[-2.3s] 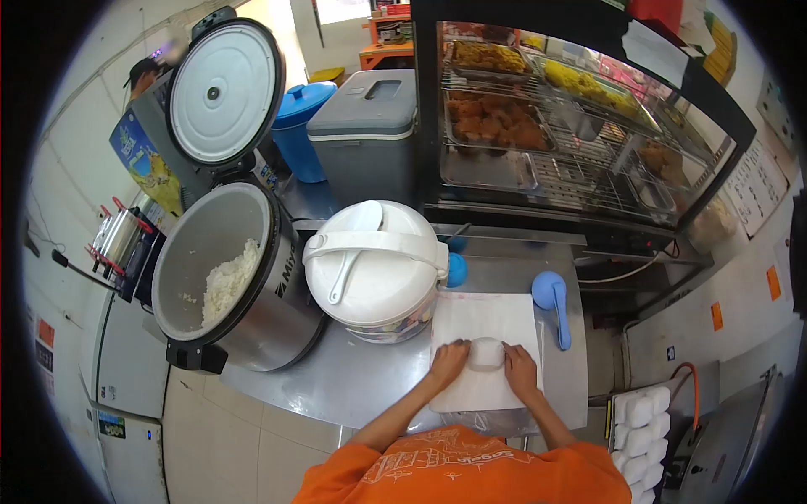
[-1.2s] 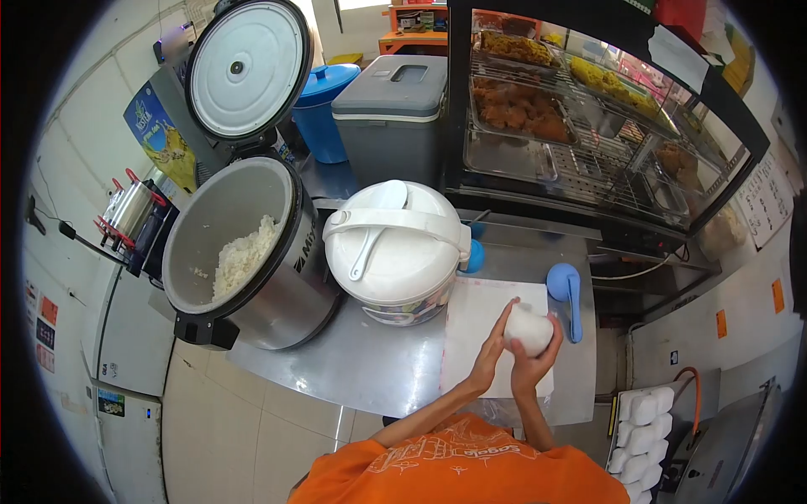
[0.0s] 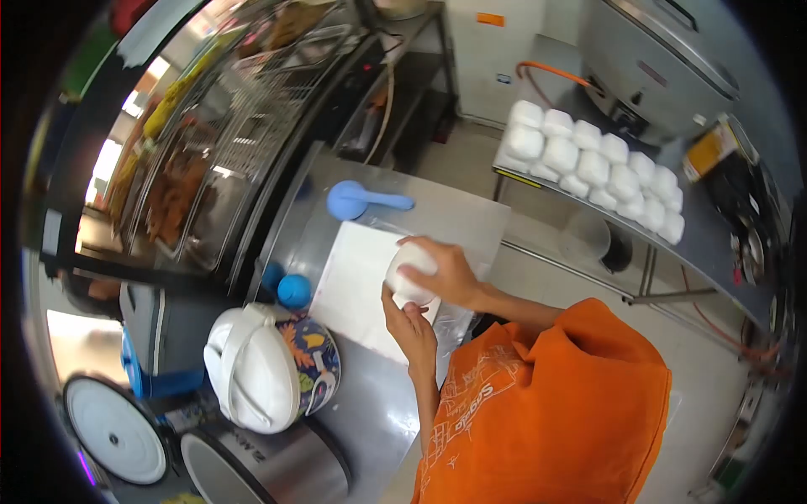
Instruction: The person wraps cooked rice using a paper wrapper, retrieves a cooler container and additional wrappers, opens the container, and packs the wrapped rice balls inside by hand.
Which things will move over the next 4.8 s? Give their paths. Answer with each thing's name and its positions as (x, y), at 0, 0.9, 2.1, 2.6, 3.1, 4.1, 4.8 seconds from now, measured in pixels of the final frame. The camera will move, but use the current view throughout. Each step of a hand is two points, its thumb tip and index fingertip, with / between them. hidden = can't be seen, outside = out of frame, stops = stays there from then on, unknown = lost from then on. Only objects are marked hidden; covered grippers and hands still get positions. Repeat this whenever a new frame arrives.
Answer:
paper-wrapped rice ball: (412, 272) (666, 194) hidden hidden hidden hidden hidden
large steel rice cooker lid: (111, 438) (111, 438) (111, 438) (111, 438) (131, 410) (174, 496) outside
left hand: (406, 298)/(391, 280) (392, 331)/(390, 320) (388, 433)/(381, 432) outside outside outside outside
right hand: (404, 272)/(405, 245) (656, 183)/(667, 196) (285, 247)/(280, 228) (121, 412)/(108, 405) (73, 367)/(66, 336) (138, 441)/(117, 439) unknown

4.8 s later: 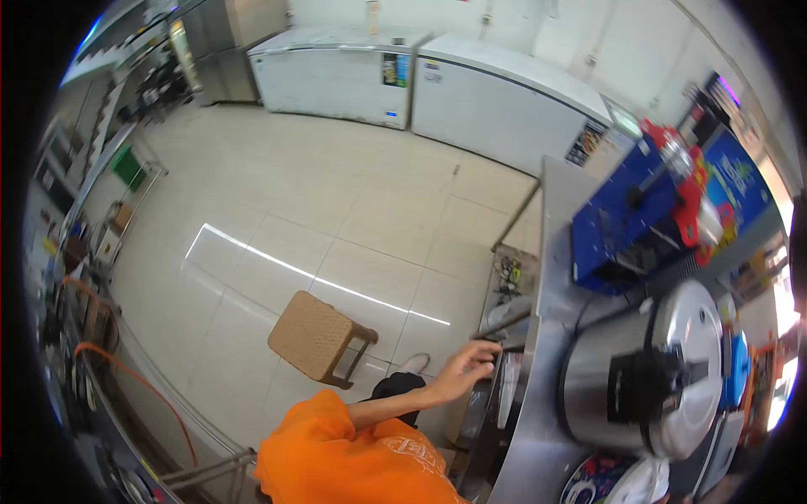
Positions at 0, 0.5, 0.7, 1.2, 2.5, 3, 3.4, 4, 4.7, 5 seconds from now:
left hand: (490, 368)/(497, 349) (437, 233)/(441, 229) (440, 190)/(443, 187) (507, 155)/(508, 157) (591, 130)/(588, 140) (634, 148)/(629, 156) (644, 186)/(640, 189) (669, 214)/(665, 213) (710, 303)/(707, 306) (705, 308)/(702, 306)
right hand: (669, 496)/outside (470, 229)/(478, 221) (455, 181)/(457, 184) (520, 115)/(519, 124) (603, 127)/(607, 131) (639, 147)/(642, 151) (670, 188)/(671, 195) (708, 220)/(709, 226) (734, 316)/(734, 321) (732, 352)/(736, 355)

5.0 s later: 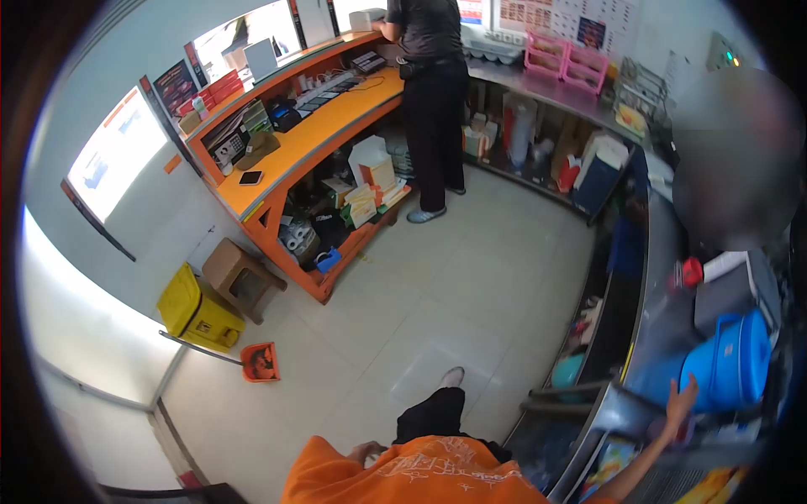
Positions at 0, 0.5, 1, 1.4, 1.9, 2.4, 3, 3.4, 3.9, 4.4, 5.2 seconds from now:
round blue cooler with handle: (725, 365) (725, 365) (725, 365) (730, 357) (720, 323) (691, 292) (505, 362) outside outside hidden hidden

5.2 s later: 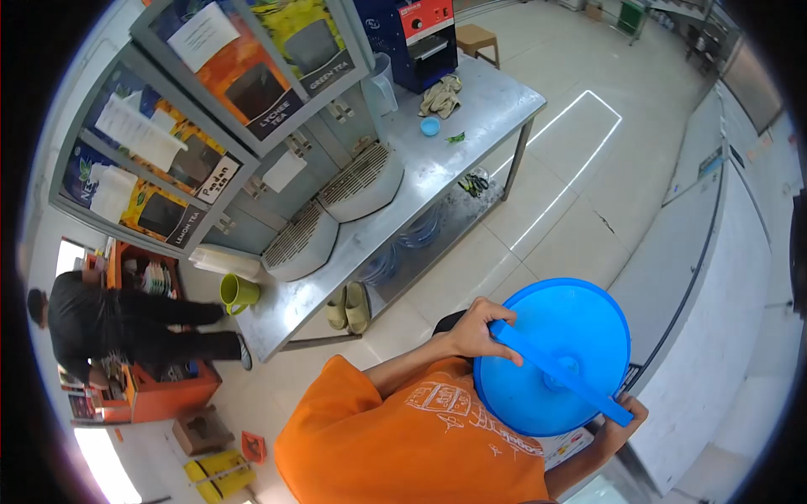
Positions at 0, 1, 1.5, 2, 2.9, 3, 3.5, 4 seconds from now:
round blue cooler with handle: (552, 358) (609, 74) (548, 28) outside outside outside outside (306, 5)
left hand: (516, 366)/(493, 336) (598, 58)/(582, 54) (542, 16)/(530, 18) outside outside outside (315, 32)/(316, 42) (315, 33)/(314, 38)
right hand: (607, 398)/(619, 420) (641, 69)/(655, 73) (566, 9)/(576, 8) outside outside outside outside outside

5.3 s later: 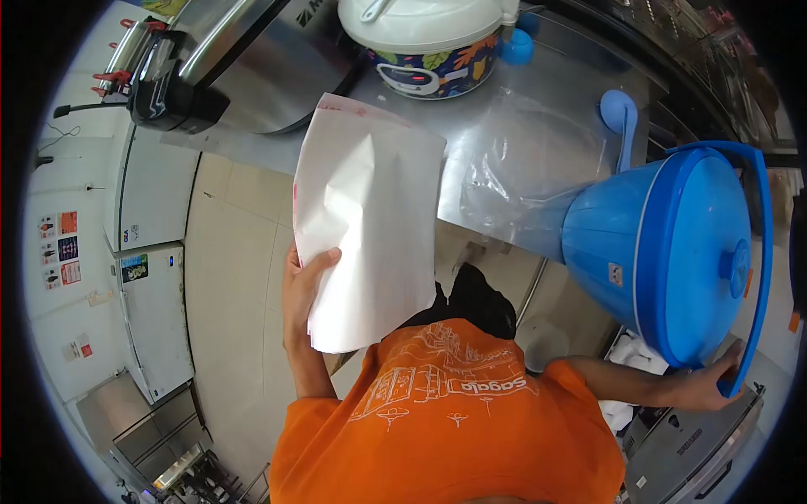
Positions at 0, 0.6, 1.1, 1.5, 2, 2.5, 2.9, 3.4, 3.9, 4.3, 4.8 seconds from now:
stack of paper rice wrappers: (368, 220) (306, 272) (354, 318) (347, 293) (331, 261) (334, 160) stops
clear plastic bag: (517, 176) (517, 176) (517, 176) (517, 176) (517, 176) (517, 176) (517, 176) (511, 151) (393, 198) (326, 112) (381, 115)
left hand: (336, 252)/(330, 230) (261, 300)/(274, 284) (346, 339)/(351, 334) (355, 308)/(354, 305) (335, 266)/(340, 262) (319, 249)/(326, 243) (361, 315)/(366, 315) (363, 300)/(368, 298) (341, 268)/(354, 260) (315, 261)/(332, 251) (294, 314)/(305, 308)
right hand: (738, 346)/(735, 364) (372, 292)/(362, 283) (373, 313)/(373, 298) (366, 300)/(365, 286) (350, 270)/(354, 251) (349, 167)/(355, 156) (379, 185)/(386, 184) (472, 170)/(487, 163) (370, 198)/(370, 187) (332, 118)/(319, 102) (369, 107)/(363, 91)

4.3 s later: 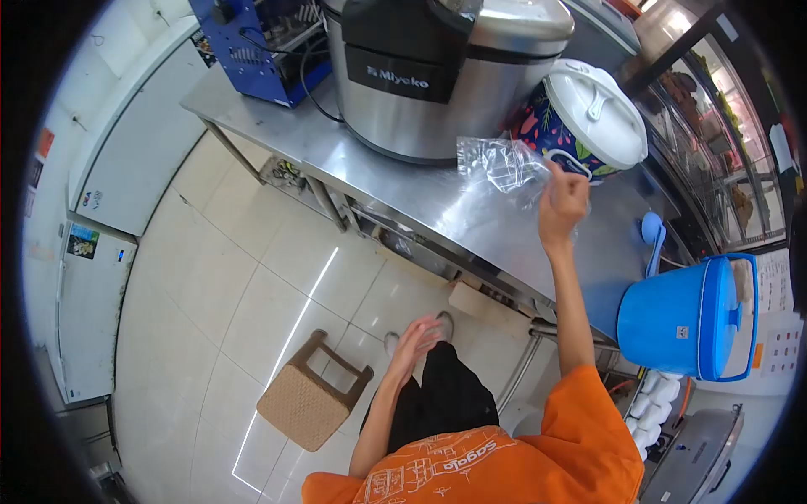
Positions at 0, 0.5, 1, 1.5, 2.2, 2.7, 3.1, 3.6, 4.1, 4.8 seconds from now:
clear plastic bag: (507, 169) (507, 190) (399, 341) (365, 360) (442, 331) (463, 185) (404, 307) (436, 256) hidden hidden
left hand: (421, 326)/(430, 318) (337, 385)/(345, 378) (389, 352)/(409, 343) (361, 361)/(368, 348) (427, 358)/(423, 337) (361, 410)/(360, 404) (382, 467)/(384, 464) (416, 461)/(422, 462) (408, 454)/(414, 454) (389, 380)/(397, 375)
right hand: (547, 184)/(549, 164) (511, 179)/(509, 162) (413, 314)/(405, 308) (378, 393)/(381, 357) (449, 336)/(448, 320) (459, 199)/(472, 181) (399, 316)/(398, 300) (429, 258)/(443, 252) (420, 296)/(429, 280) (513, 384)/(510, 380)

